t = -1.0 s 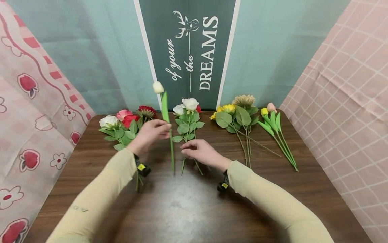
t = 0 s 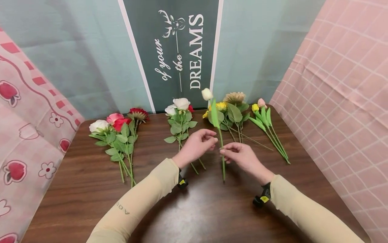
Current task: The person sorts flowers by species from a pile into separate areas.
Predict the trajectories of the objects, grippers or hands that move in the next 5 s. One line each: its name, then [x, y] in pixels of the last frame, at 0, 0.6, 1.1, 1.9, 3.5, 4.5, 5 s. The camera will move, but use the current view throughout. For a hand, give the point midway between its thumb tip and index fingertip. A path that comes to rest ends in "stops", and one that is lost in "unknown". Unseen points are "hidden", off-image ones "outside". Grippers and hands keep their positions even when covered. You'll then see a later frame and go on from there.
cream white tulip: [218, 132] [280, 124] [280, 128] [277, 128] stops
white rose: [113, 146] [113, 146] [113, 146] [113, 146] [113, 146] [104, 144] [94, 140]
left hand: [221, 139] [251, 179] [251, 184] [249, 186] [109, 147] [108, 145] [99, 138]
right hand: [226, 151] [284, 135] [287, 138] [286, 142] [172, 158] [153, 166] [156, 166]

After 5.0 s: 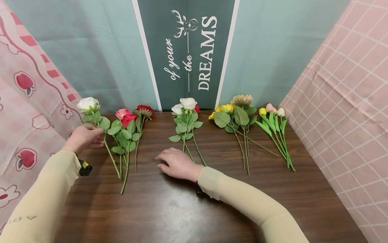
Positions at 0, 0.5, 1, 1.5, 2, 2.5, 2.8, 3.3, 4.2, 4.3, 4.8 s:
white rose: [102, 135] [158, 138] [195, 132] [193, 132] [172, 131] [176, 135] stops
left hand: [106, 133] [160, 136] [196, 133] [197, 139] [177, 135] [180, 140] [179, 139] [158, 132] [141, 139] [141, 140] [140, 136]
right hand: [159, 164] [174, 161] [198, 162] [196, 161] [202, 154] [201, 160] [201, 160] [194, 156] [156, 159] [156, 160] [165, 155]

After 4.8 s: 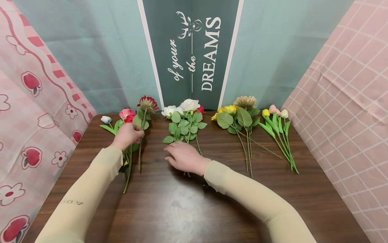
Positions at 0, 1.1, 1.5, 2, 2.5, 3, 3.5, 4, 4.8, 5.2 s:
dark red gerbera daisy: [143, 130] [207, 130] [216, 131] [229, 129] [234, 128] [233, 131] stops
red rose: [130, 151] [130, 151] [130, 151] [130, 151] [130, 151] [130, 151] [130, 151] [130, 151] [130, 148] [139, 135]
left hand: [143, 136] [211, 136] [221, 142] [234, 138] [239, 136] [235, 135] [176, 131] [127, 145] [130, 148] [141, 137]
right hand: [168, 155] [212, 161] [218, 163] [241, 148] [256, 147] [253, 147] [224, 151] [162, 157] [147, 162] [165, 156]

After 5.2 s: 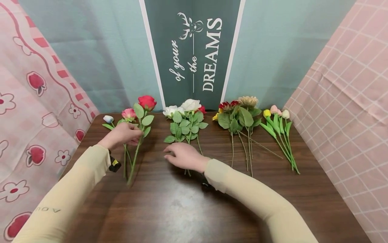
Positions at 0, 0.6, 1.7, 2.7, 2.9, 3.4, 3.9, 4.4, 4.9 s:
red rose: [141, 136] [190, 131] [183, 130] [182, 134] stops
pink rose: [127, 135] [127, 135] [127, 135] [127, 135] [127, 135] [127, 135] [126, 139] [126, 138] [159, 125]
left hand: [143, 137] [193, 129] [187, 131] [171, 135] [153, 134] [125, 137] [126, 138] [127, 141] [162, 130]
right hand: [167, 155] [195, 163] [203, 153] [200, 151] [187, 151] [149, 156] [142, 156] [151, 156] [182, 154]

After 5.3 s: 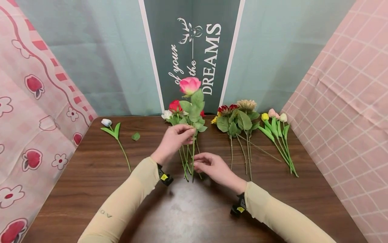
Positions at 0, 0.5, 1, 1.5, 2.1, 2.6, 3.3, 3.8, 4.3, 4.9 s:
pink rose: [195, 126] [201, 129] [187, 125] [183, 131] [180, 129] stops
pale blue tulip: [118, 141] [118, 141] [118, 141] [118, 141] [118, 141] [118, 141] [116, 141] [115, 142] [136, 126] [199, 126]
left hand: [197, 131] [204, 136] [189, 129] [184, 134] [174, 135] [122, 140] [121, 143] [118, 142] [139, 125] [200, 129]
right hand: [197, 162] [200, 166] [203, 160] [203, 161] [202, 158] [172, 157] [140, 157] [144, 158] [167, 152] [200, 153]

